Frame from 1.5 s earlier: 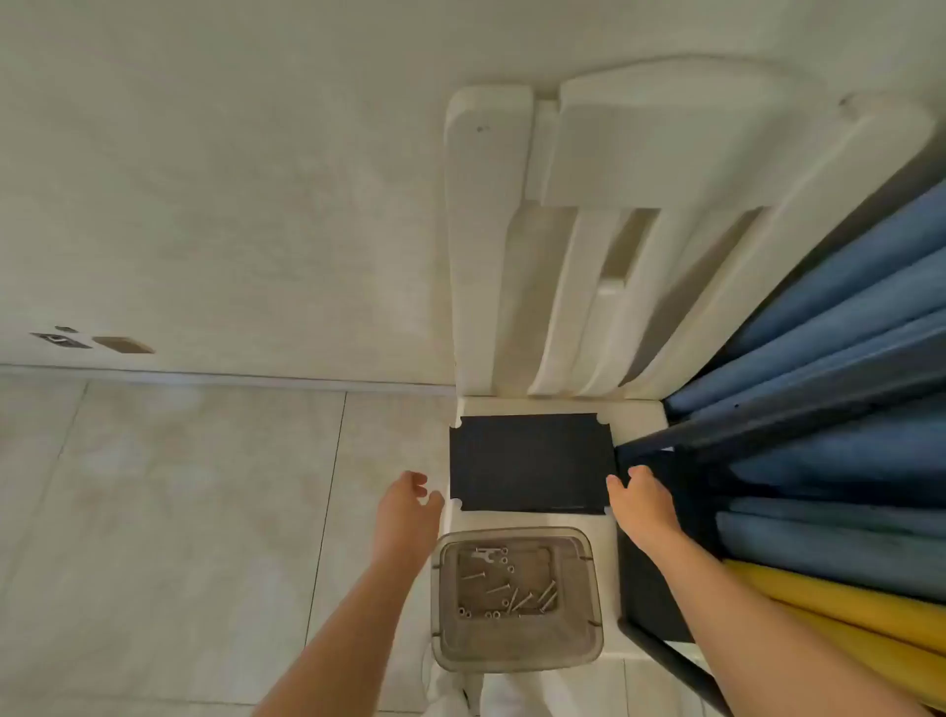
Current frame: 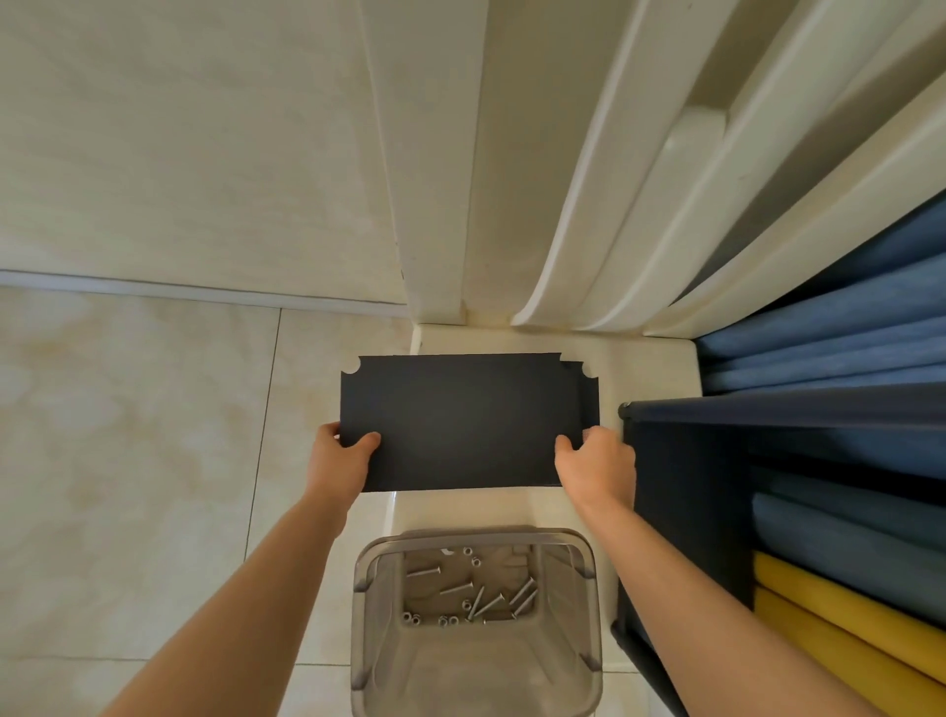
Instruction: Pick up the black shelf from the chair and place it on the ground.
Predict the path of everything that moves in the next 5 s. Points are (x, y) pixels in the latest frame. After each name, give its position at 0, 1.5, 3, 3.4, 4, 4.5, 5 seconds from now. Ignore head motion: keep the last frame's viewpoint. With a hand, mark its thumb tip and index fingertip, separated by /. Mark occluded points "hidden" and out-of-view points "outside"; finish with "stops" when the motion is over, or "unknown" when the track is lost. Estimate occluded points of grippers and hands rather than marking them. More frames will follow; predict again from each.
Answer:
stack of black shelf panels: (467, 421) (74, 489) hidden hidden outside outside outside
left hand: (371, 431)/(351, 424) outside unknown
right hand: (565, 435)/(579, 439) (196, 449)/(285, 383) unknown

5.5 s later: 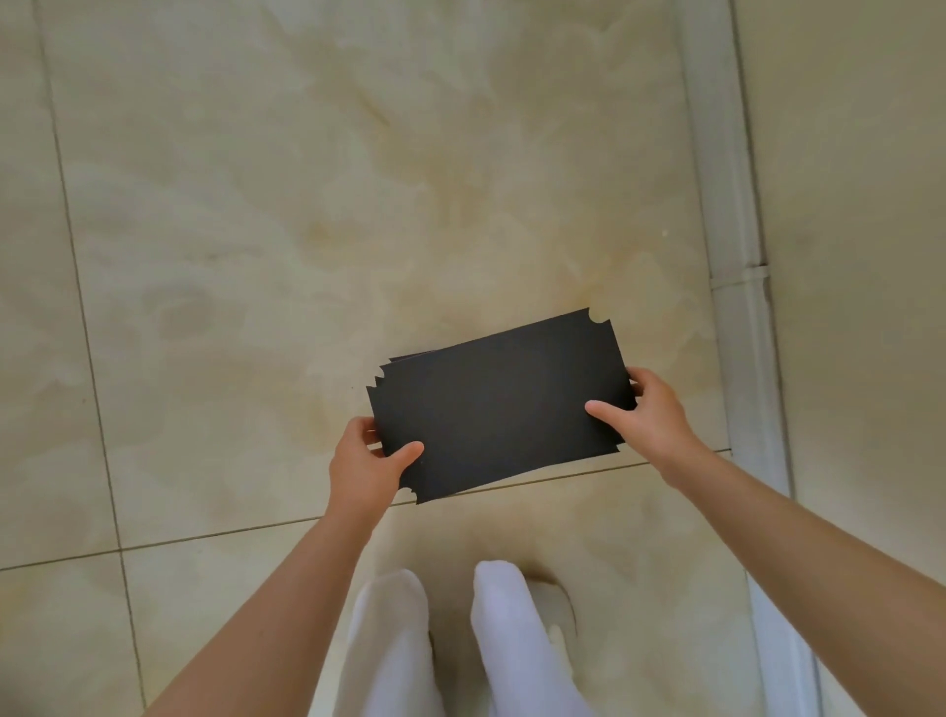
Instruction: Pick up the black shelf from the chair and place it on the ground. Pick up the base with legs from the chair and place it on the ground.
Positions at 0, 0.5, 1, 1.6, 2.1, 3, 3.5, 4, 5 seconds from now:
stack of black shelf panels: (500, 405) (500, 409) (530, 402) stops
left hand: (414, 439)/(387, 421) (419, 446)/(392, 430) (379, 446)/(371, 418) unknown
right hand: (589, 400)/(614, 367) (588, 406)/(605, 374) (635, 413)/(649, 366) unknown

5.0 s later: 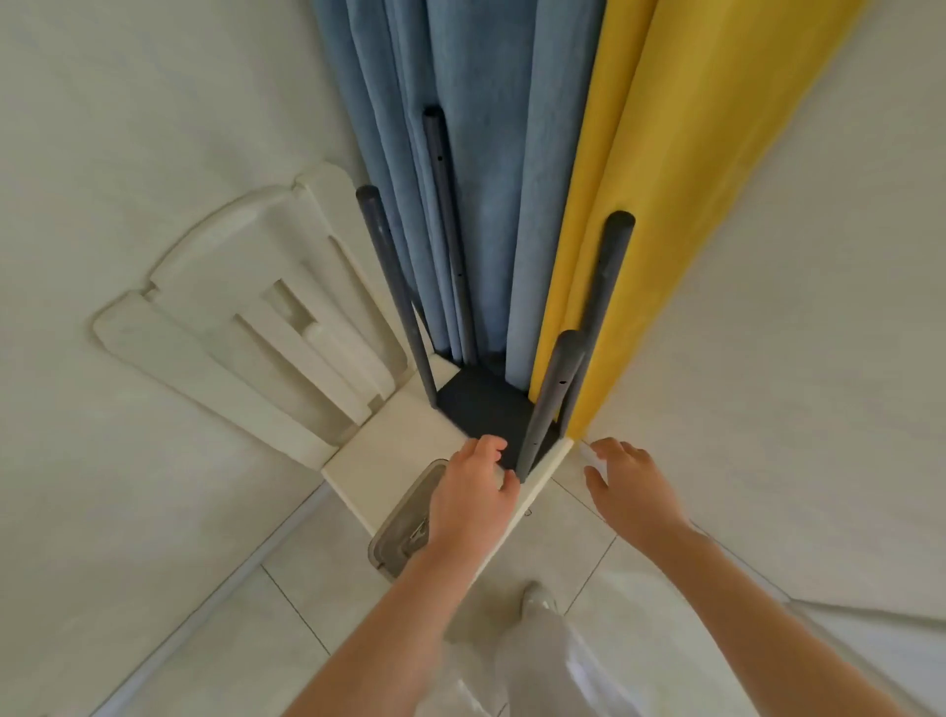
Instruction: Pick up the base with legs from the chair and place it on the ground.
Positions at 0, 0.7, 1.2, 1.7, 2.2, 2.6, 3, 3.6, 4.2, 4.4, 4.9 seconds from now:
black base with four legs: (495, 411) (493, 409) (494, 416) (497, 415) (467, 440) (403, 549) (316, 688) outside outside outside outside
left hand: (508, 463)/(503, 434) (557, 415)/(542, 407) (541, 412)/(537, 405) (472, 371)/(464, 357) (356, 336)/(319, 313) (85, 565)/outside outside unknown
right hand: (592, 460)/(593, 438) (589, 334)/(598, 311) (573, 334)/(568, 322) (526, 305)/(528, 298) (447, 250)/(439, 220) (236, 394)/(213, 371) outside outside outside unknown

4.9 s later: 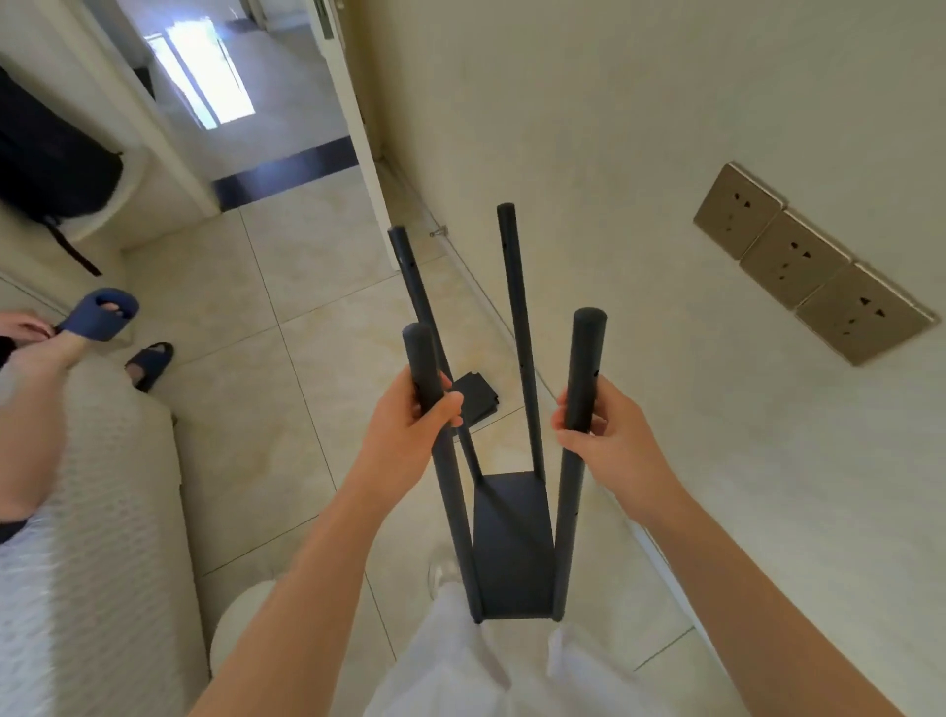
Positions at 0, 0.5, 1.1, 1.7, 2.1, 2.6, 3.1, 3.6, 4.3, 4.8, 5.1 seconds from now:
black base with four legs: (514, 544) (493, 487) (498, 472) (484, 480) (485, 487) (500, 482) (507, 484) (506, 480) (506, 481) (516, 477) (516, 477)
left hand: (455, 393)/(452, 388) (456, 336)/(454, 324) (477, 333)/(485, 327) (457, 372)/(479, 364) (461, 403)/(474, 399) (465, 417)/(477, 414) (445, 443)/(460, 435) (442, 444)/(456, 436) (435, 446)/(450, 439) (474, 423)/(476, 428) (491, 481)/(496, 484)
right hand: (549, 424)/(556, 400) (532, 350)/(539, 330) (551, 360)/(548, 344) (506, 425)/(509, 406) (498, 457)/(505, 447) (500, 469)/(509, 462) (489, 485)/(502, 478) (473, 496)/(484, 490) (475, 500)/(496, 496) (469, 517)/(488, 512) (466, 616)/(485, 613)

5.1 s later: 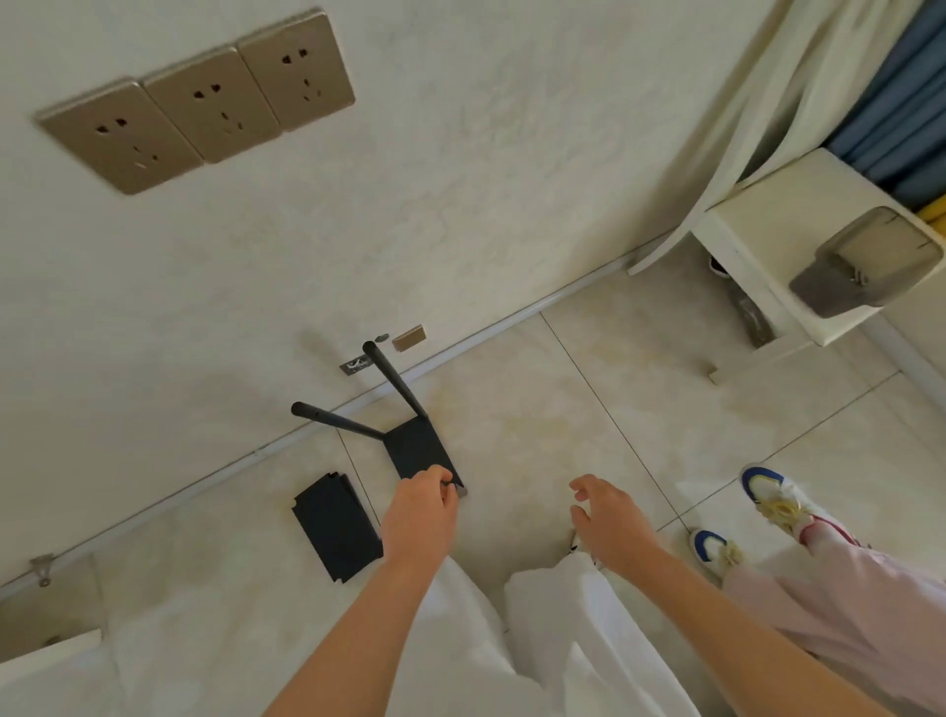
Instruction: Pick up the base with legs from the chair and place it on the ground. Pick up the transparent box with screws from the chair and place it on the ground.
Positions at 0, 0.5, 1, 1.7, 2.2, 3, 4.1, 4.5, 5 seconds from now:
transparent box with screws: (866, 263) (866, 263) (866, 263) (866, 263) (866, 263) (855, 270) (761, 206) (632, 276) (528, 335)
left hand: (447, 476)/(448, 470) (658, 416)/(651, 407) (786, 289)/(779, 286) (886, 204)/(873, 208) (869, 246)/(840, 250) (842, 273)/(835, 268) (729, 222)/(710, 205) (604, 310)/(578, 297) (505, 394)/(477, 390)
right hand: (578, 502)/(571, 482) (805, 432)/(789, 419) (929, 345)/(913, 338) outside outside (919, 236)/(909, 231) (839, 139)/(834, 131) (690, 205)/(684, 194) (551, 256)/(550, 248)

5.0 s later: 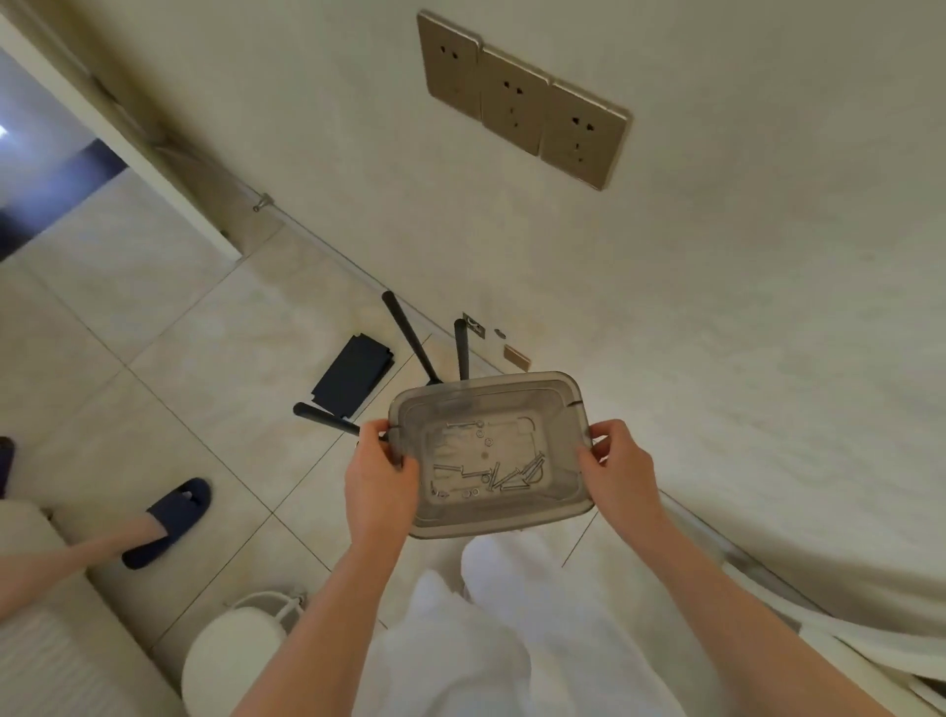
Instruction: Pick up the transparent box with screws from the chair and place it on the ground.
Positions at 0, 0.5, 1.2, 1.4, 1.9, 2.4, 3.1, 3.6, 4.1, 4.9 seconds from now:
transparent box with screws: (492, 454) (448, 388) (384, 405) (387, 448) (435, 546) (464, 526) (467, 500) (470, 503) stops
left hand: (406, 451)/(397, 424) (372, 406)/(355, 379) (328, 381)/(316, 343) (338, 416)/(331, 377) (393, 517)/(391, 499) (434, 509)/(430, 504) (438, 497)/(438, 493) (446, 498)/(443, 490) (458, 483)/(458, 487) (428, 489)/(435, 475)
right hand: (576, 443)/(585, 438) (525, 362)/(534, 358) (476, 434)/(483, 436) (483, 483)/(495, 483) (529, 564)/(539, 557) (517, 536)/(529, 532) (503, 488)/(513, 489) (505, 507)/(527, 510) (499, 518)/(522, 510) (486, 509)/(501, 500)

